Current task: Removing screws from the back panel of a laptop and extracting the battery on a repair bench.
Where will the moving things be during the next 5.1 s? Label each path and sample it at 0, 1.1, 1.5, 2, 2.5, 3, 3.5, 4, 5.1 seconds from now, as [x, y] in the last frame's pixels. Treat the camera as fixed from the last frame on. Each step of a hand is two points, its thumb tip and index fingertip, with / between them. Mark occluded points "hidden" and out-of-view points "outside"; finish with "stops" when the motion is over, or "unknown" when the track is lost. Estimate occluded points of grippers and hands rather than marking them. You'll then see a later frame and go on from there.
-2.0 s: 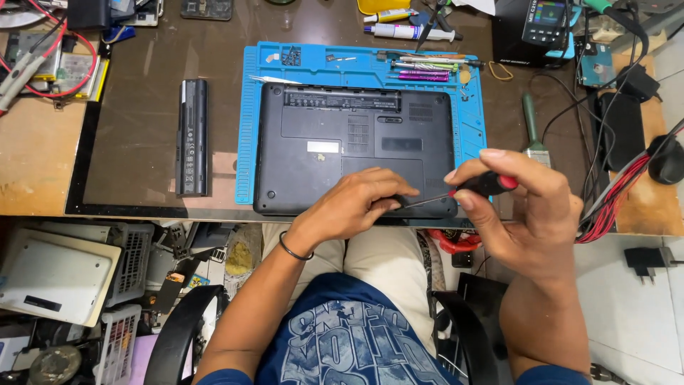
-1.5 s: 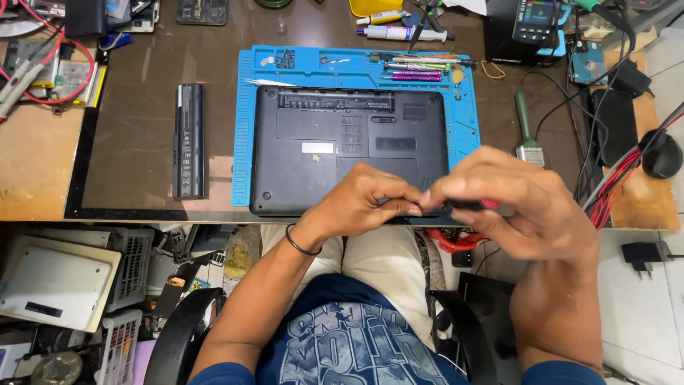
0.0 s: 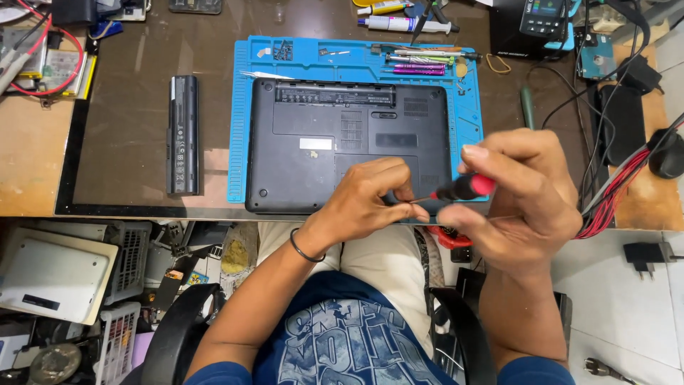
black screwdriver with red cap: [457, 190] [481, 188] [490, 185] [524, 184] [570, 187] [594, 189] [589, 180] [558, 182] [551, 171]
left hand: [429, 216]/[405, 206] [420, 214]/[434, 196] [421, 225]/[421, 186] [394, 222]/[396, 188] [405, 198]/[417, 187] [452, 188]/[471, 176] [479, 204]/[496, 194] [477, 206]/[480, 202] [488, 206]/[485, 200]
right hand: [446, 220]/[476, 153] [443, 197]/[506, 128] [437, 189]/[530, 126] [490, 172]/[618, 112] [545, 168]/[652, 124] [552, 165]/[663, 129] [546, 162]/[638, 121] [542, 197]/[600, 169] [570, 198]/[640, 128]

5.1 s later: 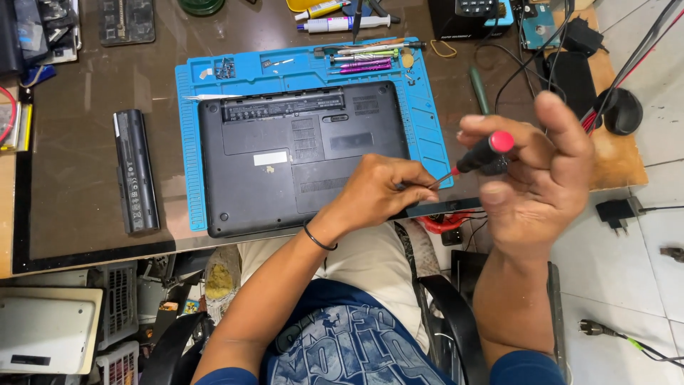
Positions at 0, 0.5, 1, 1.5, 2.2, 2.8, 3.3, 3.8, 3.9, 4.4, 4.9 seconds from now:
black screwdriver with red cap: [472, 159] [471, 157] [513, 150] [541, 153] [356, 157] [247, 181] [211, 211] [235, 191] [227, 204] [192, 206] [215, 204]
left hand: [437, 197]/[433, 191] [440, 198]/[444, 189] [408, 220]/[414, 174] [391, 208]/[385, 201] [289, 223]/[283, 199] [268, 224]/[271, 217] [261, 225]/[269, 207] [270, 217]/[267, 216] [269, 218]/[262, 221] [256, 223]/[262, 210] [267, 227]/[269, 208]
right hand: [492, 184]/[545, 105] [476, 177]/[521, 111] [488, 144]/[569, 99] [517, 141]/[609, 102] [338, 150]/[387, 114] [233, 197]/[238, 143] [218, 235]/[199, 194] [217, 224]/[208, 160] [219, 223]/[194, 159] [210, 224]/[168, 178] [207, 231]/[199, 180]

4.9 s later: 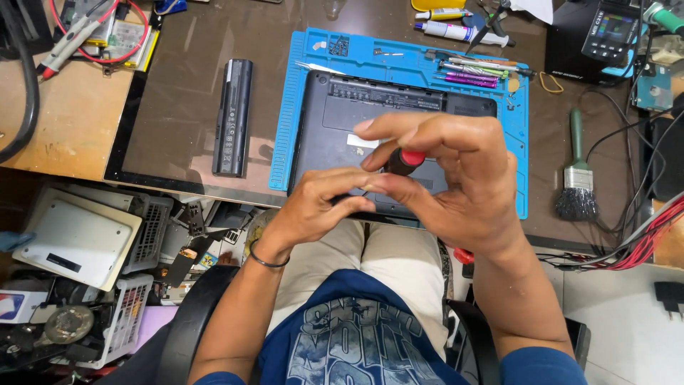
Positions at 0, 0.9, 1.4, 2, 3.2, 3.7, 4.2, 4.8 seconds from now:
black screwdriver with red cap: [400, 164] [405, 171] [382, 153] [426, 156] [318, 127] [280, 149] [257, 155] [251, 157]
left hand: [374, 203]/[380, 186] [378, 200]/[358, 195] [376, 207]/[364, 189] [359, 217]/[358, 188] [294, 184]/[302, 175] [292, 190]/[298, 189] [291, 186]/[294, 185] [288, 185]/[294, 181]
right hand: [372, 187]/[405, 138] [360, 193]/[398, 111] [368, 178]/[407, 119] [406, 163]/[470, 111] [303, 140]/[336, 80] [264, 168]/[267, 116] [264, 164]/[249, 122] [263, 175]/[239, 135]

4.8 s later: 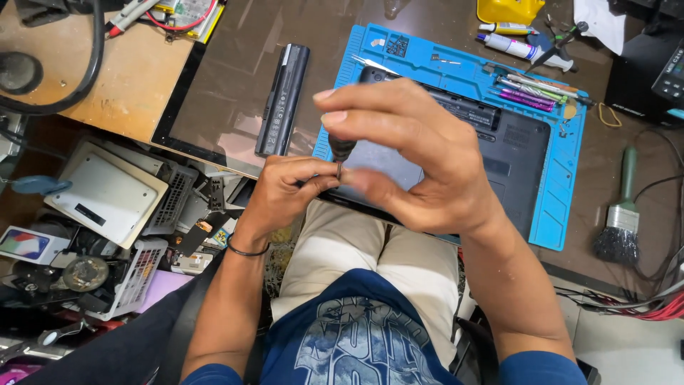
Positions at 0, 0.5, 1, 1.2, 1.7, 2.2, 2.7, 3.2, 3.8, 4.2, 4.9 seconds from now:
black screwdriver with red cap: [341, 147] [375, 155] [352, 141] [359, 159] [343, 166] [358, 146] [408, 132] [499, 144] [541, 53] outside outside
small black screws: hidden hidden hidden hidden hidden hidden [316, 184] [357, 176] hidden hidden hidden
left hand: [339, 178]/[346, 175] [349, 183]/[359, 173] [342, 180]/[357, 167] [352, 186]/[343, 181] [344, 179]/[333, 183] [349, 183]/[350, 169] [346, 208]/[346, 161] [341, 174]/[341, 169] [380, 117]/[398, 95] [389, 44]/[397, 48] [386, 35]/[398, 31]
right hand: [348, 166]/[335, 123] [362, 172]/[355, 131] [362, 151]/[348, 110] [334, 173]/[345, 104] [334, 185]/[357, 127] [342, 172]/[376, 110] [398, 136]/[445, 80] [521, 129]/[601, 94] [538, 49]/[617, 13] outside outside

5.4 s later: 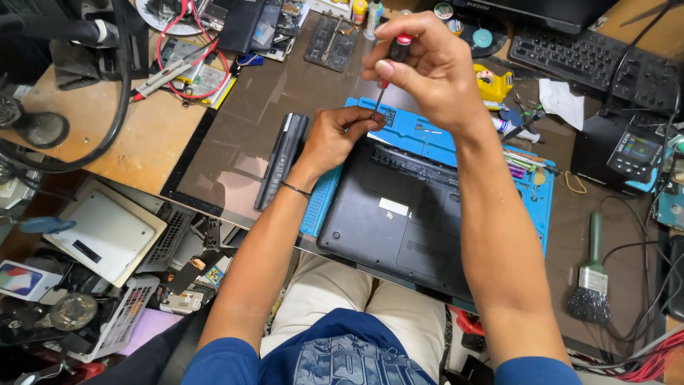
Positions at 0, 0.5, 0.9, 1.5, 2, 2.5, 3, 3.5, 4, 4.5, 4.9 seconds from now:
black screwdriver with red cap: [394, 58] [395, 67] [390, 67] [380, 52] [394, 59] [397, 65] [412, 66] [413, 74] [415, 71] [405, 71] [396, 72]
left hand: [377, 122]/[382, 119] [377, 123]/[380, 121] [382, 126]/[370, 126] [382, 120]/[361, 120] [379, 122]/[380, 119] [385, 124]/[376, 121] [391, 124]/[378, 122] [394, 130]/[374, 124] [371, 163]/[373, 124] [374, 137]/[380, 116] [388, 132]/[368, 127]
right hand: [377, 61]/[382, 33] [386, 26]/[390, 39] [389, 50]/[389, 27] [373, 54]/[397, 39] [392, 64]/[398, 30] [385, 73]/[396, 28] [388, 68]/[411, 25] [389, 71]/[409, 35] [405, 75]/[422, 42] [406, 79]/[416, 39] [379, 84]/[406, 37]

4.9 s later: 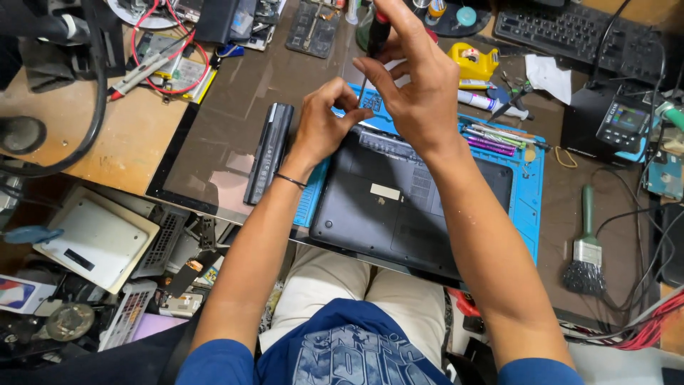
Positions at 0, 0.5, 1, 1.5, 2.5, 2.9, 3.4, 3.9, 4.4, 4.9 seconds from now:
black screwdriver with red cap: [374, 45] [427, 30] [481, 26] [499, 39] [554, 88] [551, 88] [655, 108] [673, 132] [664, 114] [659, 110]
small black screws: hidden [360, 119] [373, 115] [392, 128] [429, 153] [429, 150] [546, 160] hidden hidden hidden
left hand: [373, 114]/[352, 110] [358, 140]/[357, 104] [344, 113]/[353, 106] [386, 126]/[401, 108] [390, 144]/[398, 119] [379, 138]/[385, 118] [390, 144]/[398, 128] [552, 154]/[575, 140] [570, 158]/[571, 157] [568, 157]/[567, 154]
right hand: [359, 61]/[381, 5] [413, 40]/outside [464, 35]/outside [484, 44]/outside [531, 88]/[637, 30] [533, 89]/[634, 28] [639, 102]/outside [657, 133]/outside [639, 114]/outside [661, 108]/outside

